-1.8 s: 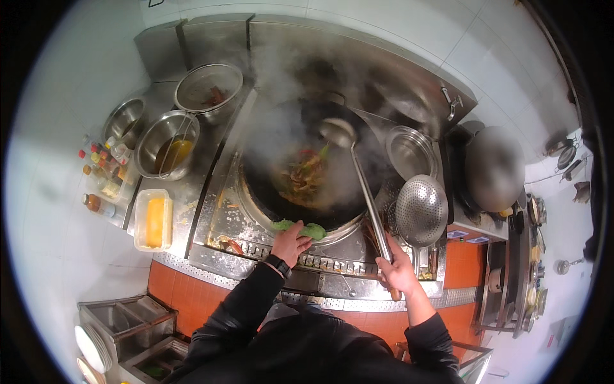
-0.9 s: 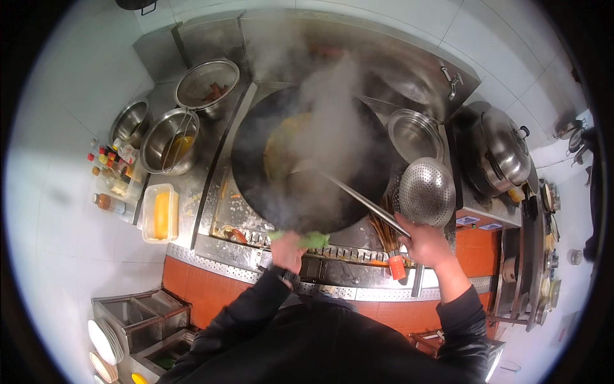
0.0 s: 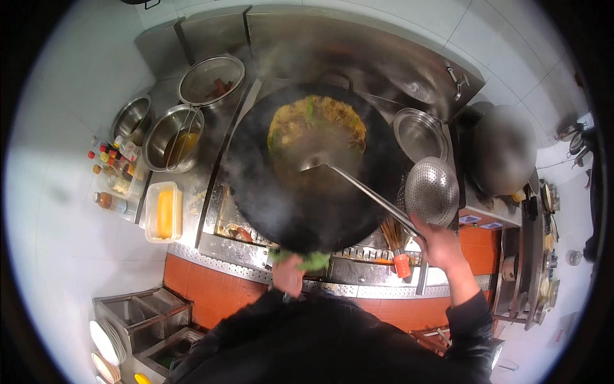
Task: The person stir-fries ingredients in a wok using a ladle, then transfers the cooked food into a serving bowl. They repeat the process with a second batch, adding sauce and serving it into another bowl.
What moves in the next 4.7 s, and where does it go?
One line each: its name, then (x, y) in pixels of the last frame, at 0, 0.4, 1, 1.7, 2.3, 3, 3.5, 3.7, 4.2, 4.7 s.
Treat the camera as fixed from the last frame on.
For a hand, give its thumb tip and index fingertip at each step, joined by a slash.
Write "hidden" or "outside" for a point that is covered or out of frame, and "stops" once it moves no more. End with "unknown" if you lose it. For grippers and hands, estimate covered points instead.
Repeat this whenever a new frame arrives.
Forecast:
black wok: (313, 168) (316, 155) (317, 149) stops
long metal ladle: (363, 188) (375, 179) (374, 204) (354, 138) (357, 159) (388, 170) (242, 170) (190, 222) (174, 235) (177, 233)
green cloth: (303, 259) (301, 219) (304, 217) (299, 215) stops
brown sauce bottle with pale label: (111, 202) (111, 202) (111, 202) (111, 202) (111, 202) (111, 202) (109, 201) (107, 201) (103, 212) (100, 212)
left hand: (302, 267)/(303, 263) (297, 211)/(293, 211) (297, 212)/(295, 213) (298, 265)/(298, 253) (264, 309)/(262, 307) (184, 295)/(185, 297) (128, 204)/(112, 211) (124, 197)/(117, 198) (130, 215)/(130, 202) (126, 220)/(120, 204)
right hand: (419, 241)/(415, 215) (416, 248)/(419, 222) (424, 254)/(422, 230) (389, 200)/(391, 174) (385, 210)/(386, 189) (416, 230)/(420, 210) (287, 289)/(289, 278) (231, 296)/(235, 279) (200, 282)/(199, 271) (209, 289)/(207, 274)

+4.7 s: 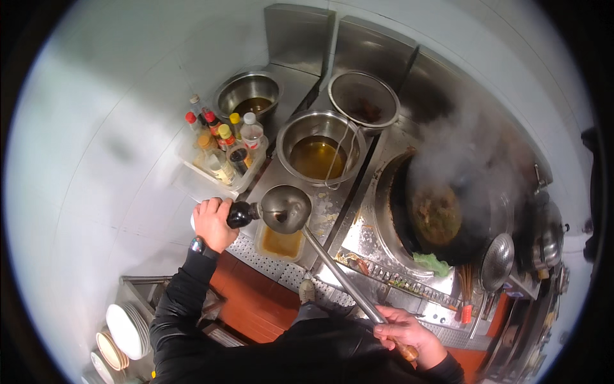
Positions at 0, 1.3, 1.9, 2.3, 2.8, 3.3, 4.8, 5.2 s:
black wok: (453, 206) (453, 206) (453, 206) (453, 206) (453, 206) (455, 216) (457, 238) (461, 227)
long metal ladle: (331, 264) (413, 250) (461, 263) (461, 242) (463, 225) (467, 245) (474, 246) (473, 270)
green cloth: (432, 263) (432, 263) (432, 263) (432, 263) (432, 263) (435, 266) (430, 305) (442, 280)
brown sauce bottle with pale label: (228, 216) (201, 191) stops
left hand: (233, 221)/(232, 200) (207, 188)/(192, 181) (202, 204)/(178, 199) (250, 305)/(239, 290) (406, 284)/(402, 275) (420, 258)/(420, 257) (413, 301)/(414, 301) (426, 269)/(426, 269)
right hand: (376, 328)/(364, 311) (431, 336)/(427, 313) (463, 309)/(471, 290) (452, 278)/(452, 270) (465, 272)/(471, 256) (478, 293)/(485, 273) (492, 301)/(498, 282) (501, 311)/(501, 293)

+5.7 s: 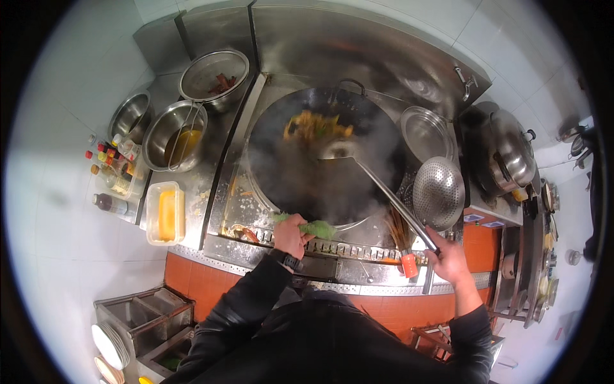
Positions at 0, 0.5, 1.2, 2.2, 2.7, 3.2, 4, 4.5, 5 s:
black wok: (324, 156) (326, 151) (326, 153) (327, 153) (319, 184) (405, 276) (446, 347) (447, 355) (434, 360)
long metal ladle: (382, 187) (361, 184) (340, 199) (382, 170) (306, 250) (351, 328) outside outside outside
green cloth: (309, 228) (313, 217) (315, 217) (308, 222) (257, 246) (323, 315) (434, 346) (455, 335) (446, 335)
left hand: (301, 220)/(299, 223) (305, 210)/(303, 211) (300, 208)/(300, 209) (300, 215)/(296, 218) (255, 235)/(249, 238) (312, 288)/(315, 282) (433, 326)/(435, 325) (454, 322)/(457, 320) (447, 323)/(447, 323)
right hand: (427, 254)/(430, 226) (377, 238)/(385, 213) (378, 269)/(384, 258) (398, 227)/(406, 207) (327, 312)/(305, 300) outside/(338, 372) outside outside outside

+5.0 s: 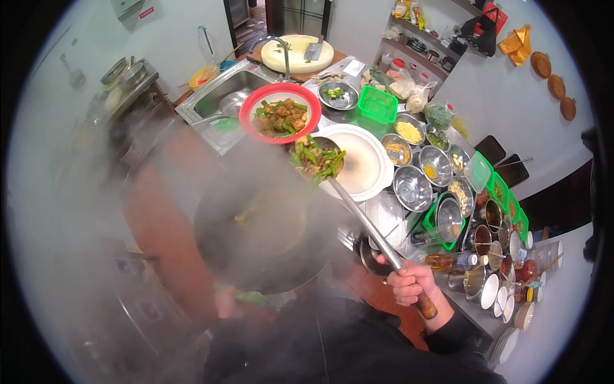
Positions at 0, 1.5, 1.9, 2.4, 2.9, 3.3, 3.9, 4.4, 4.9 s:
long metal ladle: (360, 215) (379, 192) (302, 221) (321, 225) (313, 277) (310, 280) (377, 204) (382, 196) (382, 196)
green cloth: (248, 297) (241, 302) stops
right hand: (404, 271)/(380, 260) (396, 251)/(398, 232) (339, 261)/(334, 243) (363, 264)/(353, 246) (366, 303)/(349, 298) (366, 296)/(343, 298) (411, 257)/(398, 243) (393, 246)/(389, 229) (399, 252)/(398, 233)

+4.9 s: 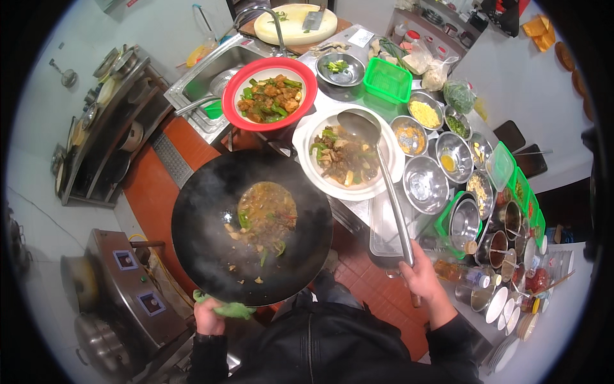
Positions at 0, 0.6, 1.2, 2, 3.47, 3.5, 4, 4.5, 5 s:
long metal ladle: (390, 190) (302, 223) (315, 215) (297, 293) (395, 190) (395, 189) (396, 191) (306, 219) (320, 235)
left hand: (217, 304)/(218, 290) (221, 302)/(220, 297) (222, 302)/(220, 295) (222, 304)/(219, 296) (218, 305)/(217, 297) (217, 305)/(217, 297) (218, 305)/(220, 294) (223, 304)/(223, 297) (224, 304)/(224, 302)
right hand: (402, 264)/(404, 240) (346, 280)/(344, 256) (369, 267)/(358, 244) (363, 327)/(342, 324) (403, 259)/(402, 236) (403, 260)/(402, 236) (409, 264)/(412, 238) (350, 279)/(349, 254) (387, 271)/(371, 248)

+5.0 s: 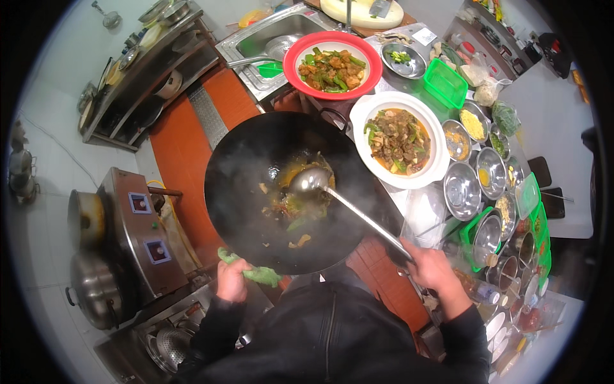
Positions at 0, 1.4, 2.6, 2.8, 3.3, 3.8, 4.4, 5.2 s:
long metal ladle: (358, 213) (329, 266) (437, 184) (438, 187) (355, 202) (346, 245) (342, 242) (438, 184)
right hand: (412, 264)/(403, 237) (393, 319)/(372, 309) (431, 258)/(437, 234) (433, 262)/(440, 239) (392, 279)/(388, 251) (395, 301)/(382, 289) (409, 306)/(384, 296) (432, 261)/(441, 239)

